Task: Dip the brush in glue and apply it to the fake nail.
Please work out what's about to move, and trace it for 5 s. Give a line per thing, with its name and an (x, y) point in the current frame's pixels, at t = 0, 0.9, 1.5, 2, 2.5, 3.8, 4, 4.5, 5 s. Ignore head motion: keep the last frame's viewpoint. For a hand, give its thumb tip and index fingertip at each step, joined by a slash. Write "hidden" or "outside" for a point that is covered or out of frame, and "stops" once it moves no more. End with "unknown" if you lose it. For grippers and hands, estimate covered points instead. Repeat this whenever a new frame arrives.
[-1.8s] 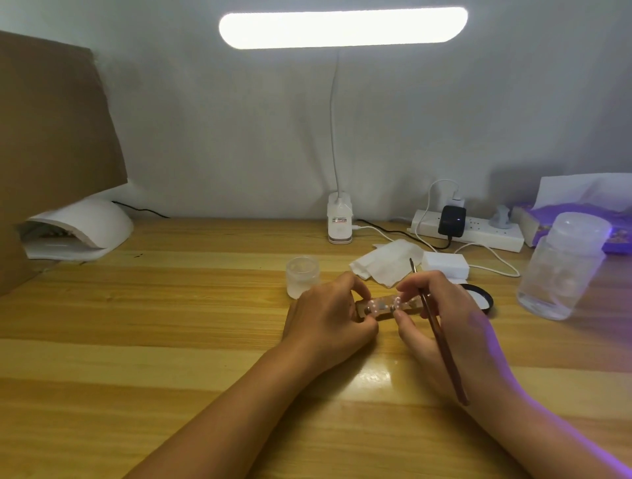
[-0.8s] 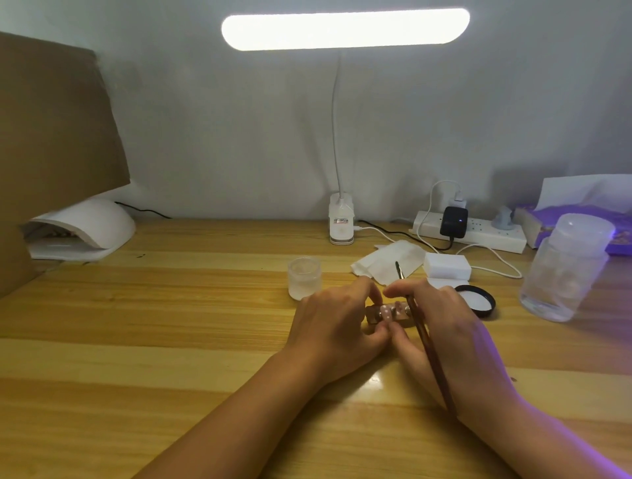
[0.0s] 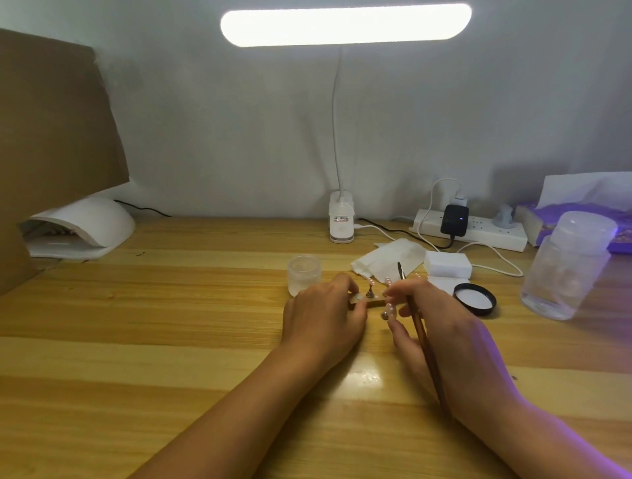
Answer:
rose-gold nail brush: (426, 344) (442, 333) (485, 320) (483, 319) (475, 326) (477, 325) stops
left hand: (368, 292)/(362, 279) (394, 323)/(385, 316) (394, 322)/(388, 317) (394, 322)/(387, 319) (391, 326)/(386, 321) (388, 322)/(386, 317) stops
right hand: (387, 323)/(387, 292) (397, 296)/(401, 277) (411, 292)/(424, 308) (412, 311)/(426, 315) (398, 303)/(415, 312) (400, 303)/(415, 312) (409, 303)/(422, 313) (410, 305)/(423, 313) (405, 314)/(419, 315)

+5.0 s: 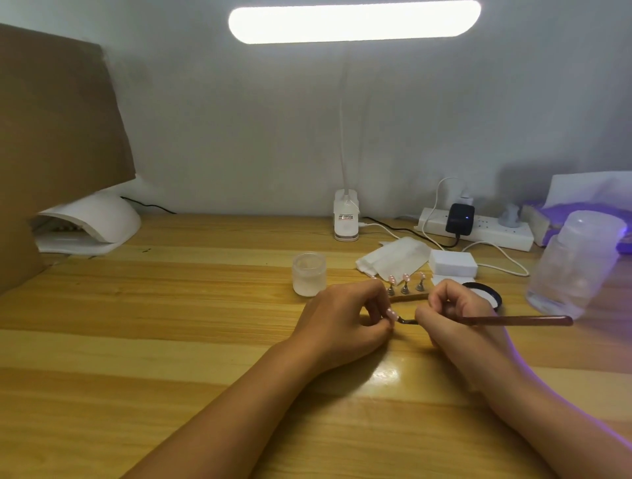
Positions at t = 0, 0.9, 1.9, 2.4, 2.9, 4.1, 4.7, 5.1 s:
rose-gold nail brush: (486, 321) (480, 332) (477, 332) (481, 332) (482, 331) (485, 336) (476, 331) (441, 321)
pink fake nail on metal peg: (392, 315) (389, 315) (390, 314) (391, 312) (393, 312) (362, 282) (362, 287) (379, 307)
pink fake nail on metal peg: (392, 284) (392, 284) (392, 284) (392, 284) (392, 284) (392, 284) (392, 285) (401, 301)
left hand: (394, 319)/(390, 315) (394, 319)/(392, 316) (395, 319)/(389, 316) (395, 319)/(391, 316) (395, 319)/(390, 316) (366, 283)/(366, 286) (373, 291)/(369, 287) (384, 307)/(378, 291)
right hand: (410, 312)/(424, 313) (400, 311)/(413, 315) (397, 307)/(410, 308) (401, 307)/(413, 308) (399, 306)/(413, 307) (407, 294)/(418, 298) (415, 287)/(405, 293) (409, 318)/(415, 279)

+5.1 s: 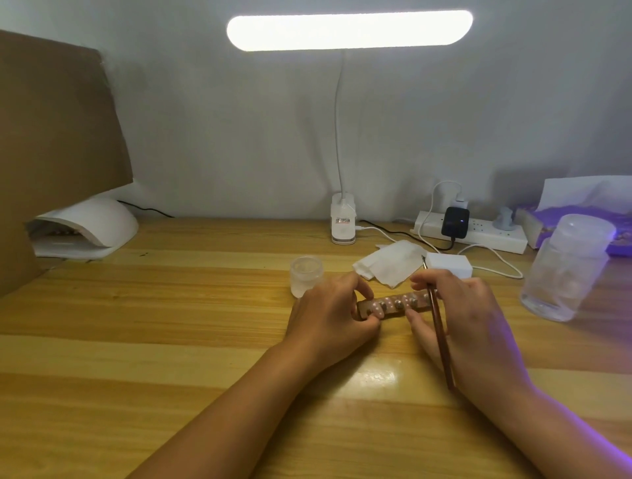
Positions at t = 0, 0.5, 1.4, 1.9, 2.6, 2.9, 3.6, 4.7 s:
rose-gold nail brush: (437, 324) (430, 333) (407, 342) (439, 335) (451, 327) (415, 337) (406, 339) (443, 294)
small frosted glue jar: (306, 275) (306, 275) (306, 275) (306, 275) (306, 275) (307, 277) (331, 283) (380, 308)
pink fake nail on metal peg: (376, 310) (383, 316) (370, 298) (363, 287) stops
pink fake nail on metal peg: (398, 304) (404, 308) (402, 314) (401, 318) (288, 259) (276, 266) (310, 277) (363, 290)
left hand: (381, 310)/(375, 294) (391, 314)/(381, 296) (379, 304)/(366, 295) (409, 320)/(402, 313) (294, 249)/(296, 258) (281, 262)/(281, 270) (354, 291)/(310, 269) (396, 325)/(364, 277)
right hand: (406, 321)/(411, 282) (415, 327)/(404, 289) (407, 329)/(394, 295) (412, 310)/(411, 293) (421, 291)/(417, 296) (373, 350)/(401, 309) (366, 362)/(394, 309) (404, 297)/(410, 286)

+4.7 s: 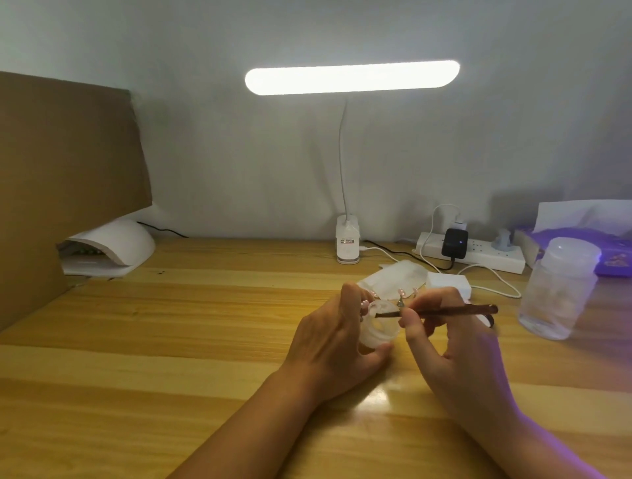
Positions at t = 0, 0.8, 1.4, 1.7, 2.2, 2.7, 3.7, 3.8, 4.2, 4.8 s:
rose-gold nail brush: (437, 312) (430, 313) (455, 328) (465, 336) (477, 336) (474, 330) (451, 332) (451, 333) (457, 328) (452, 330)
small frosted glue jar: (379, 324) (380, 323) (311, 298) stops
pink fake nail on metal peg: (364, 307) (364, 306) (292, 290) (323, 300) (385, 320) (385, 320) (382, 326) stops
left hand: (396, 341)/(365, 296) (397, 341)/(367, 297) (327, 306)/(291, 290) (311, 280)/(307, 286) (385, 324)/(383, 324) (387, 322)/(389, 321) (381, 326)/(386, 324) stops
right hand: (402, 314)/(407, 304) (401, 315)/(406, 309) (420, 309)/(418, 303) (417, 301)/(418, 309) (415, 302)/(413, 308) (418, 296)/(415, 301) (393, 308)/(403, 320) (395, 314)/(403, 323) (402, 316)/(411, 324) (398, 323)/(407, 328)

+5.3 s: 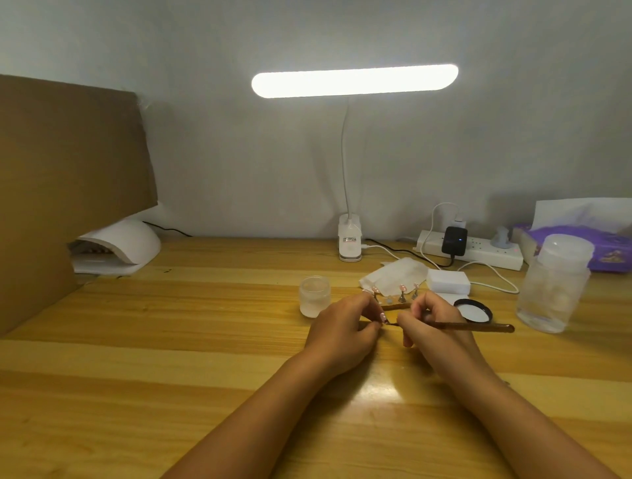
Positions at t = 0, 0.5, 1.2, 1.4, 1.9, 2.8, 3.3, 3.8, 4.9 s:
right hand: (397, 317)/(404, 321) (396, 315)/(405, 320) (396, 302)/(406, 314) (394, 310)/(402, 318) (394, 298)/(403, 312) (390, 310)/(399, 317) (390, 306)/(399, 316) (406, 303)/(413, 312) (398, 296)/(404, 318)

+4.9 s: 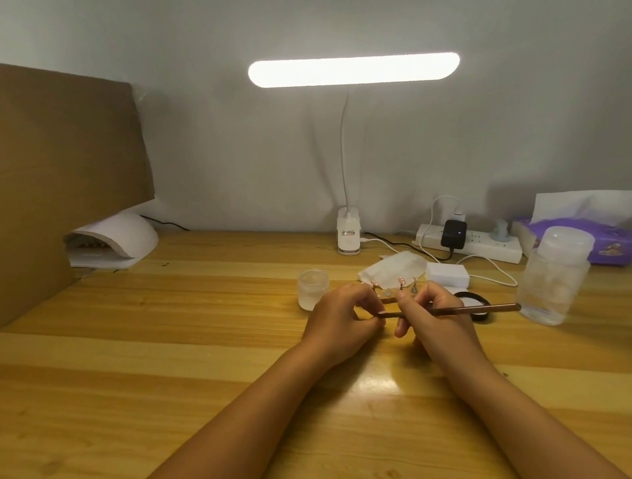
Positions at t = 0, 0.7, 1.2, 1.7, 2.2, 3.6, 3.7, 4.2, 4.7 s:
right hand: (397, 289)/(403, 311) (404, 284)/(410, 308) (408, 281)/(413, 306) (408, 280)/(413, 304) (407, 280)/(412, 303) (397, 285)/(403, 306) (408, 280)/(414, 302) (394, 286)/(402, 308) (405, 279)/(413, 303)

